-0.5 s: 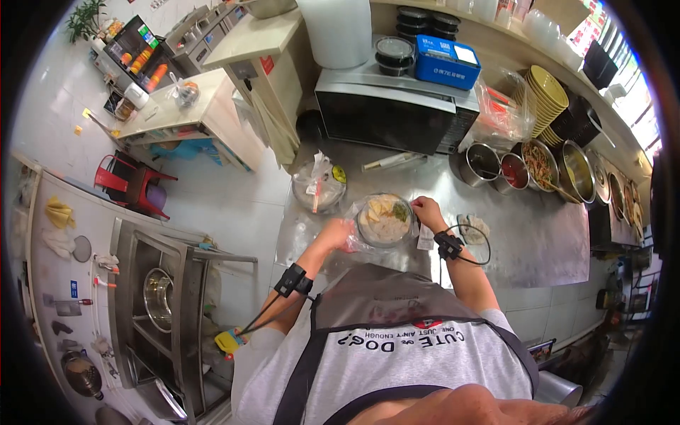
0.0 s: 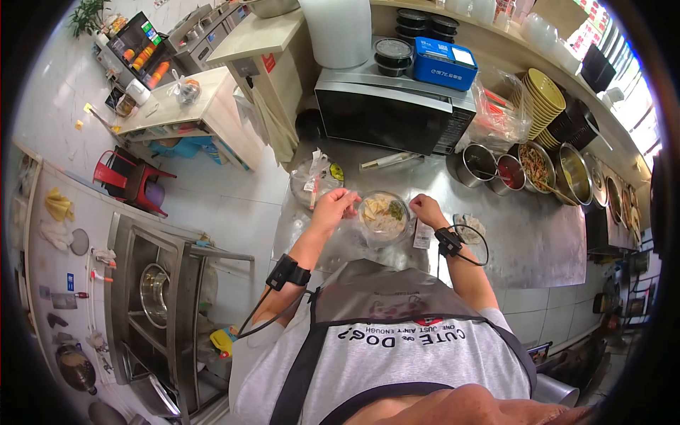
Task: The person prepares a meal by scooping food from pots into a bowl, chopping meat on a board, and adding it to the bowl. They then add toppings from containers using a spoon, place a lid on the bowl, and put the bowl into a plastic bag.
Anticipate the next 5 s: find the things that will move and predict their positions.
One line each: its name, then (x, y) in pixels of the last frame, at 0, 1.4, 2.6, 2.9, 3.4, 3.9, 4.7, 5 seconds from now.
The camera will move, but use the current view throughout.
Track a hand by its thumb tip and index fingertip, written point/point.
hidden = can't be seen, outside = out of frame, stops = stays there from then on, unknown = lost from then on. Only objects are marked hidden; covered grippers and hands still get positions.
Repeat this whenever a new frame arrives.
clear plastic bag: (377, 225) (373, 207) (377, 190) (382, 191) (389, 193) (391, 197) (396, 189) (392, 201)
small black lidded container: (393, 52) (393, 52) (401, 49) (403, 45) (398, 199) (389, 203) stops
wrapped chopsticks packet: (389, 160) (389, 160) (389, 160) (389, 160) (389, 160) (389, 160) (372, 144) (347, 117)
left hand: (353, 194)/(357, 201) (330, 178)/(334, 188) (411, 67)/(395, 30) (409, 58)/(398, 28) (391, 215)/(408, 183) (402, 186)/(411, 172) (350, 155)/(350, 150) (367, 137)/(375, 134)
right hand: (413, 205)/(411, 201) (413, 174)/(410, 184) (424, 197)/(421, 191) (431, 196)/(427, 191) (446, 188)/(442, 181) (448, 196)/(442, 189) (454, 196)/(448, 191) (448, 186)/(444, 179)

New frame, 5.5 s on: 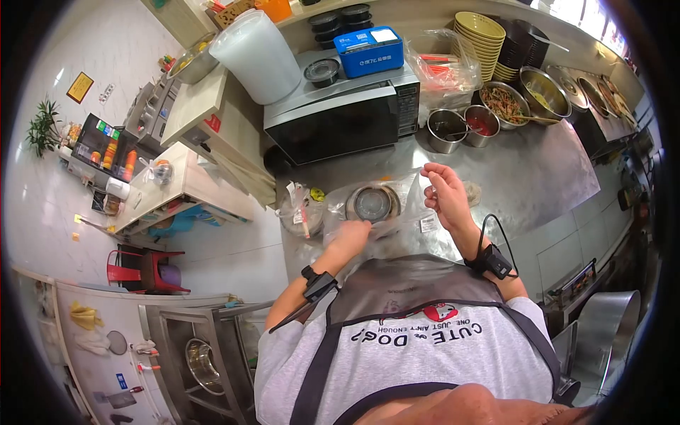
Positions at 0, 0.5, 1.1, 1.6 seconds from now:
clear plastic bag: (372, 210) (369, 213) (367, 214) (359, 216)
left hand: (366, 229)/(368, 228) (349, 228)/(341, 218) (338, 243)/(321, 242) (307, 226)/(307, 230)
right hand: (431, 174)/(427, 167) (425, 176)/(419, 169) (414, 169)/(408, 163) (406, 176)/(402, 169)

